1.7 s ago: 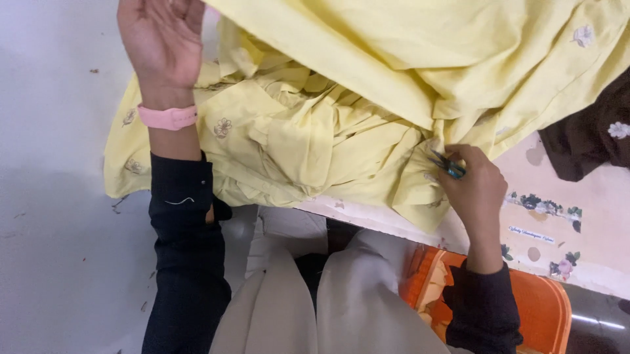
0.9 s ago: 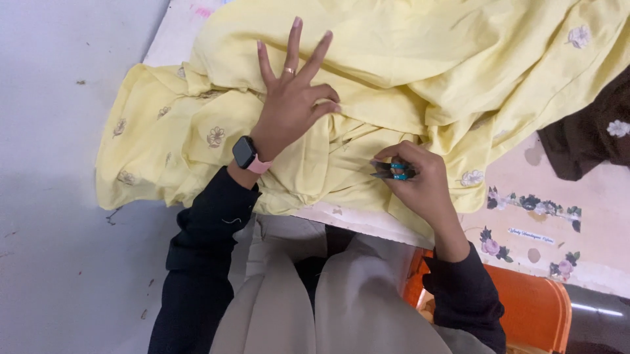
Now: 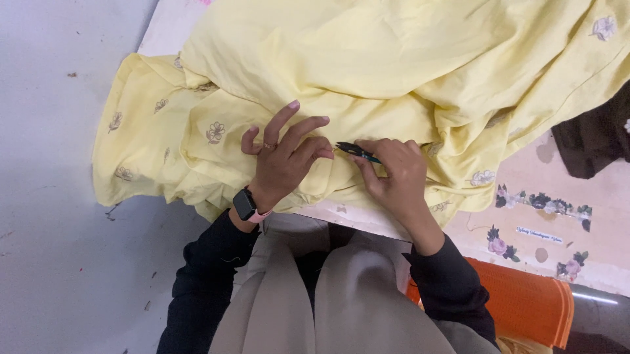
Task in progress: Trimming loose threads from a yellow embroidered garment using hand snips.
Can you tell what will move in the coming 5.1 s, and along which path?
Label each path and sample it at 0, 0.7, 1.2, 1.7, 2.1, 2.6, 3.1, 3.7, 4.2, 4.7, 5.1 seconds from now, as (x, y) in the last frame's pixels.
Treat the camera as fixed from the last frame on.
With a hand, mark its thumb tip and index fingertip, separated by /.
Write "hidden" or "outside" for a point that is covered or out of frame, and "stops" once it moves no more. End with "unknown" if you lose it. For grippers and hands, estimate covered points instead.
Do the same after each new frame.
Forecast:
yellow embroidered garment: (394, 64) (392, 62) (392, 66) (393, 66) (391, 67) (399, 65) (397, 67) (397, 66) (401, 69) (397, 77) (394, 80)
teal and black thread snips: (358, 151) (373, 140) (375, 147) (354, 147) (350, 185) (402, 145) (387, 144) (355, 228) (369, 253) (358, 260) (355, 245)
left hand: (337, 154)/(320, 143) (319, 174)/(313, 147) (324, 153)/(323, 125) (320, 155)/(325, 129) (313, 154)/(325, 131) (353, 148)/(322, 110) (357, 144)/(324, 108) (330, 133)/(301, 99) (254, 66)/(200, 27) (316, 174)/(306, 176) (308, 171)/(309, 171)
right hand: (351, 155)/(356, 146) (361, 147)/(375, 124) (366, 150)/(373, 135) (354, 150)/(355, 138) (352, 181)/(347, 169) (377, 145)/(400, 121) (375, 146)/(382, 136) (364, 204)/(362, 199) (350, 238)/(354, 242) (328, 257)/(333, 256) (332, 258)/(335, 230)

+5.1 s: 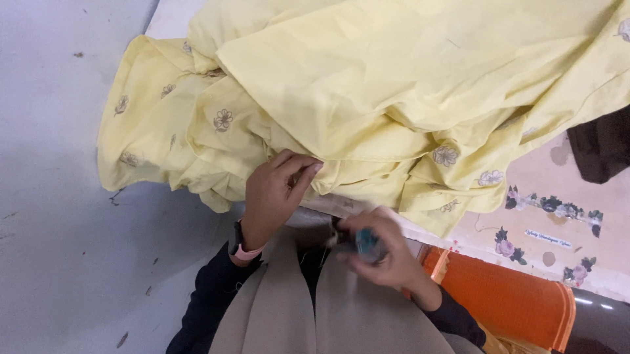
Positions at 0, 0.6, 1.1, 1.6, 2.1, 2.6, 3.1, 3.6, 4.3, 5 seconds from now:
yellow embroidered garment: (413, 75) (406, 77) (408, 79) (413, 81) (413, 83) (413, 83) (435, 67) (434, 58) (424, 76) (421, 78)
teal and black thread snips: (362, 244) (352, 212) (346, 189) (360, 178) (359, 176) (372, 171) (421, 170) (427, 175) (373, 176) (384, 169)
left hand: (318, 166)/(318, 166) (320, 181)/(321, 182) (325, 162)/(328, 178) (327, 162)/(322, 186) (323, 159)/(321, 179) (315, 154)/(315, 173) outside (266, 86)/(277, 74) (351, 173)/(357, 136) (328, 175)/(342, 137)
right hand: (338, 256)/(343, 228) (350, 173)/(343, 165) (352, 183)/(350, 171) (345, 178)/(355, 169) (344, 178)/(353, 165) (357, 167)/(371, 157) (421, 158)/(431, 160) (403, 166)/(415, 169) (360, 178)/(381, 173) (363, 172)/(379, 160)

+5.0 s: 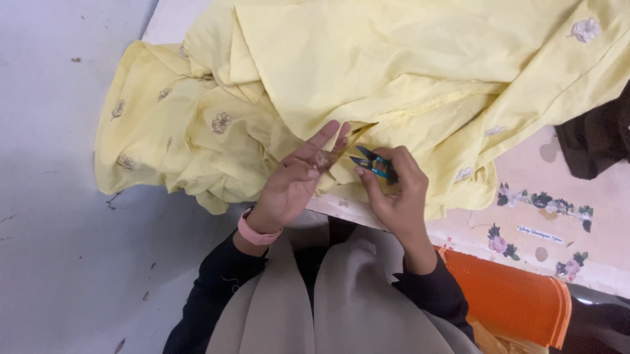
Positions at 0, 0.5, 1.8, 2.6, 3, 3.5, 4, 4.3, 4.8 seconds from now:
yellow embroidered garment: (408, 75) (409, 73) (409, 85) (416, 68) (398, 57) (396, 66) (395, 69) (402, 68) (409, 73)
teal and black thread snips: (375, 164) (358, 161) (412, 161) hidden hidden (425, 26) (359, 122) (376, 158) (361, 163)
left hand: (321, 170)/(334, 133) (312, 179)/(341, 132) (375, 190)/(369, 186) (360, 124)/(356, 107) (268, 110)/(267, 102) (184, 242)/(167, 217) (283, 104)/(288, 95) (321, 117)/(302, 116) (338, 133)/(331, 140)
right hand: (355, 167)/(370, 155) (342, 162)/(351, 153) (380, 152)/(389, 153) outside outside (406, 23)/outside (338, 139)/(351, 96) (359, 166)/(371, 144) (349, 163)/(354, 154)

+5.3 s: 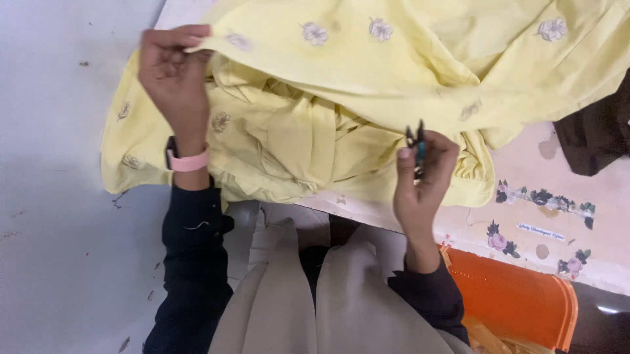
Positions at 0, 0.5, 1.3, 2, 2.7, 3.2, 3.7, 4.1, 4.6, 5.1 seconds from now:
yellow embroidered garment: (399, 57) (397, 57) (383, 88) (375, 98) (370, 91) (380, 87) (380, 80) (390, 83) (382, 103) (392, 92)
teal and black thread snips: (417, 148) (431, 112) (382, 187) (373, 189) (412, 176) (491, 136) (460, 147) (408, 189) (452, 107) (503, 152)
left hand: (209, 46)/(197, 41) (171, 57)/(152, 65) (160, 122)/(169, 102) (263, 188)/(263, 188) (234, 154)/(237, 136) (228, 125)/(230, 129) (162, 102)/(167, 110) (177, 120)/(168, 120) (376, 197)/(405, 227) (351, 175)/(364, 185)
right hand: (396, 149)/(419, 135) (429, 110)/(433, 77) (386, 167)/(382, 175) (376, 175)/(370, 176) (392, 165)/(400, 165) (468, 125)/(476, 121) (433, 153)/(437, 137) (407, 181)/(405, 176) (424, 107)/(453, 111) (470, 137)/(477, 137)

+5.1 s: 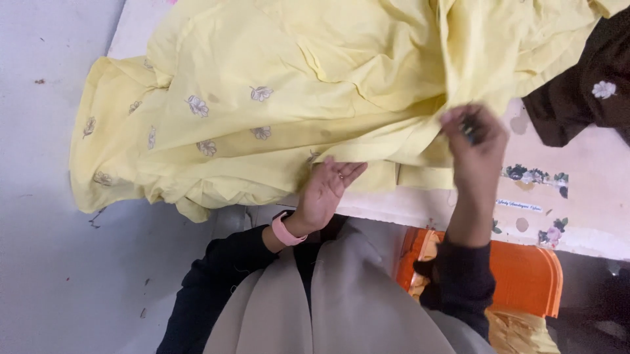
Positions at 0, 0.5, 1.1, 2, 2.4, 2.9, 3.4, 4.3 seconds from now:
yellow embroidered garment: (359, 79) (362, 86) (360, 87) (366, 56) (347, 64) (350, 65) (348, 70) (344, 79)
teal and black thread snips: (471, 128) (390, 198) (460, 193) (480, 169) (398, 204) (345, 104) (388, 165) (389, 185)
left hand: (327, 166)/(341, 175) (335, 182)/(341, 204) (323, 180)/(328, 208) unknown
right hand: (438, 116)/(444, 115) (368, 175)/(367, 174) (452, 166)/(448, 175) (507, 138)/(481, 140) (395, 200)/(384, 192) (332, 99)/(337, 91) (361, 143)/(363, 135) (357, 160)/(355, 158)

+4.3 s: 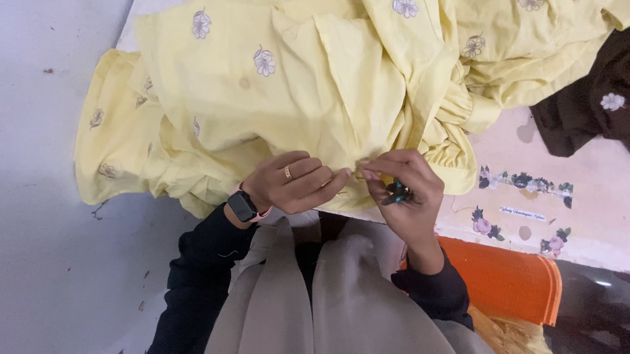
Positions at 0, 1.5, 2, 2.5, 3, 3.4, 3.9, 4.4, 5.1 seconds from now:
yellow embroidered garment: (354, 84) (355, 90) (353, 90) (356, 91) (356, 90) (358, 85) (356, 87) (354, 88) (356, 99)
teal and black thread snips: (397, 193) (375, 173) (375, 175) (386, 174) (380, 175) (409, 165) (375, 190) (401, 165) (451, 159)
left hand: (343, 172)/(344, 175) (341, 186)/(341, 189) (338, 187)/(339, 187) (334, 182)/(336, 185) (335, 184)/(338, 184) (339, 147)/(329, 141) (345, 154)/(335, 133) (327, 133)/(319, 113) (193, 51)/(168, 29)
right hand: (365, 166)/(363, 164) (362, 180)/(367, 165) (361, 180)/(365, 168) (372, 177)/(378, 164) (365, 176)/(371, 165) (381, 147)/(406, 124) (368, 155)/(366, 157) (378, 166)/(401, 150) (417, 152)/(448, 143)

